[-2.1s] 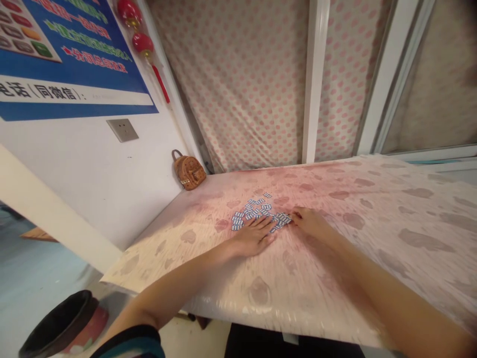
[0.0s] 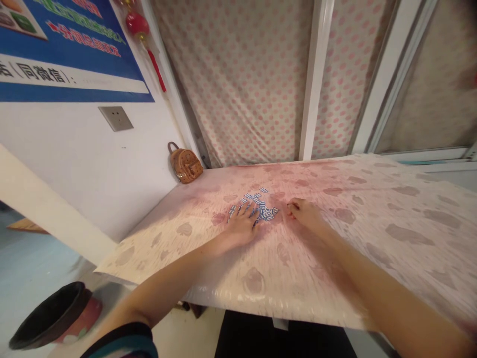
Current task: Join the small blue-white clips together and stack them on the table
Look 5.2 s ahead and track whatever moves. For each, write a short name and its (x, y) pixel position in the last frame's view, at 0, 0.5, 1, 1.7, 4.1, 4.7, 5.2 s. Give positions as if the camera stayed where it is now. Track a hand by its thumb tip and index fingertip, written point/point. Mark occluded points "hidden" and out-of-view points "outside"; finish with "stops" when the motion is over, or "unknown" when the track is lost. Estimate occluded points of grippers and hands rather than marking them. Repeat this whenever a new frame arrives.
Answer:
pile of small blue-white clips: (256, 206) (255, 217) (255, 213) (264, 214) (256, 220) (257, 220) (263, 218)
left hand: (263, 221)/(261, 212) (270, 195)/(271, 192) (249, 213)/(245, 204) (259, 218)/(257, 208) (249, 204)/(255, 201) (248, 203)/(256, 201) (273, 228)/(271, 212)

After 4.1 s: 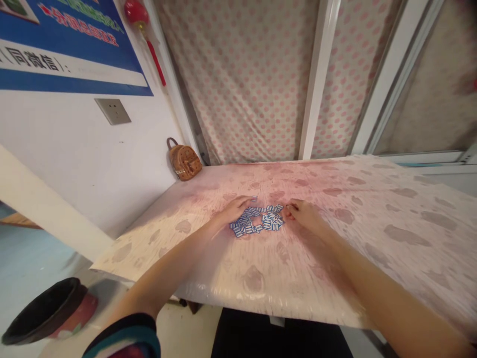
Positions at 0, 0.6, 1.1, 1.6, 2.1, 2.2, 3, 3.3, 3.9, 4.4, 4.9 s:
pile of small blue-white clips: (256, 219) (257, 218) (263, 217) (264, 218) (266, 224) (268, 224) (260, 224) (261, 224) (263, 227) stops
small stack of blue-white clips: hidden hidden hidden hidden hidden hidden hidden hidden (275, 208) (284, 203) (275, 208)
left hand: (249, 202)/(256, 199) (248, 202)/(256, 199) (274, 227)/(271, 211) (263, 223)/(260, 209) (242, 210)/(240, 203) (250, 212)/(250, 205) (252, 200)/(253, 198) (264, 200)/(258, 201) (256, 202)/(255, 202) (257, 209)/(257, 209) (249, 205)/(249, 201)
right hand: (290, 207)/(289, 213) (289, 209)/(282, 203) (283, 203)/(280, 200) unknown

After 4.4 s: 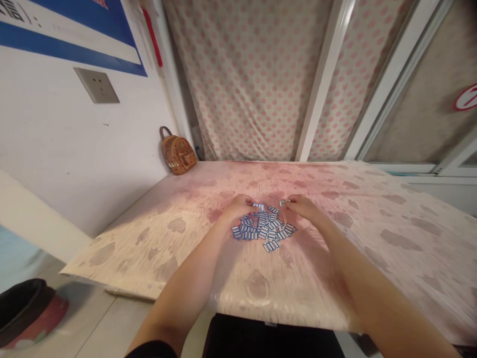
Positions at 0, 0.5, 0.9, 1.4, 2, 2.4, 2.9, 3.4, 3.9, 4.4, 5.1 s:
small stack of blue-white clips: (283, 203) (274, 207) (289, 192) (291, 189) (283, 188) (278, 192) (272, 192) stops
small blue-white clip: (258, 205) hidden hidden hidden (270, 206) (261, 191) (267, 192) hidden hidden hidden hidden
left hand: (257, 209)/(257, 208) (248, 203)/(248, 199) (269, 215)/(268, 210) (277, 230)/(273, 223) (273, 211)/(266, 210) (268, 195)/(264, 196) (276, 196)/(264, 198) (271, 194)/(269, 193) (269, 190)/(266, 194) stops
right hand: (285, 203)/(285, 207) (274, 209)/(275, 205) (293, 192)/(287, 195) (292, 189)/(291, 193) (288, 189)/(288, 191) (283, 192)/(283, 194) (277, 194)/(278, 196) (275, 196)/(273, 199) (275, 190)/(274, 200) (273, 193)/(273, 199) (273, 197)/(273, 192)

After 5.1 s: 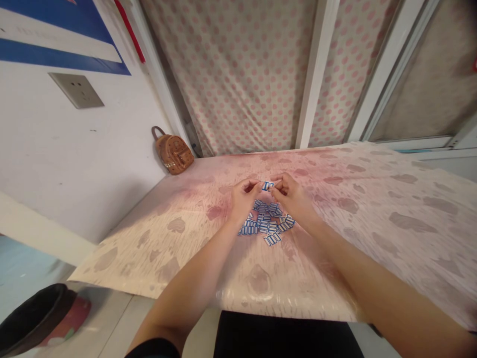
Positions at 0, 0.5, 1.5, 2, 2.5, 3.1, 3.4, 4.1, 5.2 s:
small stack of blue-white clips: (268, 186) (265, 183) (269, 185) (256, 181) (256, 183) (264, 185) (268, 185) (270, 186) (256, 181)
left hand: (264, 183)/(264, 185) (261, 180)/(261, 183) (265, 183)/(264, 184) (253, 179)/(252, 181) (251, 181)/(251, 182) (258, 184)/(260, 185) (262, 184)/(263, 185) (265, 186)/(266, 186) (252, 180)/(252, 181)
right hand: (270, 189)/(271, 184) (273, 188)/(270, 181) (272, 183)/(274, 188) (280, 203)/(282, 205) (279, 210)/(278, 208) (277, 185)/(281, 189) (275, 186)/(280, 191) (275, 187)/(278, 192) (274, 212)/(279, 208)

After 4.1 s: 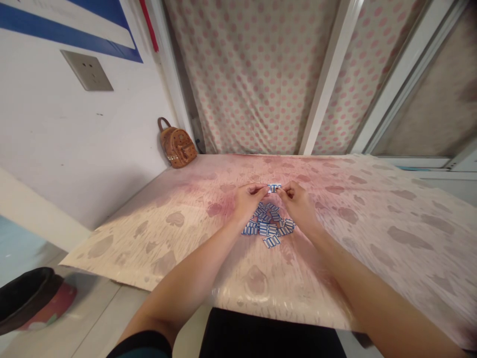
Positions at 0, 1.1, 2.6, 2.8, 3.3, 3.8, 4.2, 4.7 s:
small stack of blue-white clips: (274, 188) (260, 182) (272, 192) (273, 192) (275, 193) (272, 190) (264, 185) (257, 182)
left hand: (269, 188)/(270, 188) (256, 181)/(256, 182) (267, 190)/(269, 191) (269, 190)/(269, 191) (270, 191)/(271, 192) (266, 188)/(268, 189) (258, 185)/(260, 185) (253, 182)/(254, 182)
right hand: (278, 190)/(281, 195) (274, 215)/(280, 211) (282, 190)/(278, 186) (282, 190)/(278, 186) (282, 190)/(278, 187) (274, 194)/(272, 185) (279, 194)/(274, 188) (269, 209)/(266, 201)

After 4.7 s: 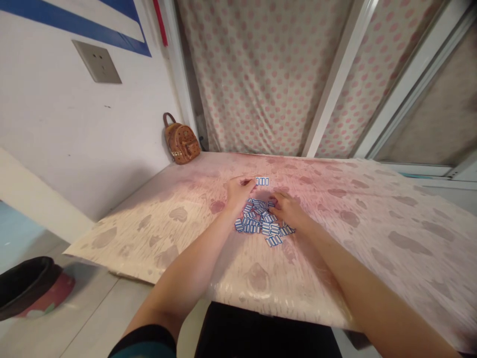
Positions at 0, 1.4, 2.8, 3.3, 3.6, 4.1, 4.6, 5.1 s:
small stack of blue-white clips: (262, 181) (275, 185) (272, 184) (263, 181) stops
small blue-white clip: hidden hidden hidden hidden hidden hidden (279, 200) (274, 211)
left hand: (257, 181)/(258, 181) (269, 185)/(270, 186) (267, 183)/(267, 185) (259, 180)/(259, 181) (256, 179)/(257, 180) stops
right hand: (271, 209)/(269, 200) (283, 188)/(287, 194) (278, 193)/(279, 184) (277, 216)/(276, 215) (277, 205)/(275, 204) (267, 207)/(265, 210) (283, 200)/(279, 201) (289, 186)/(284, 193)

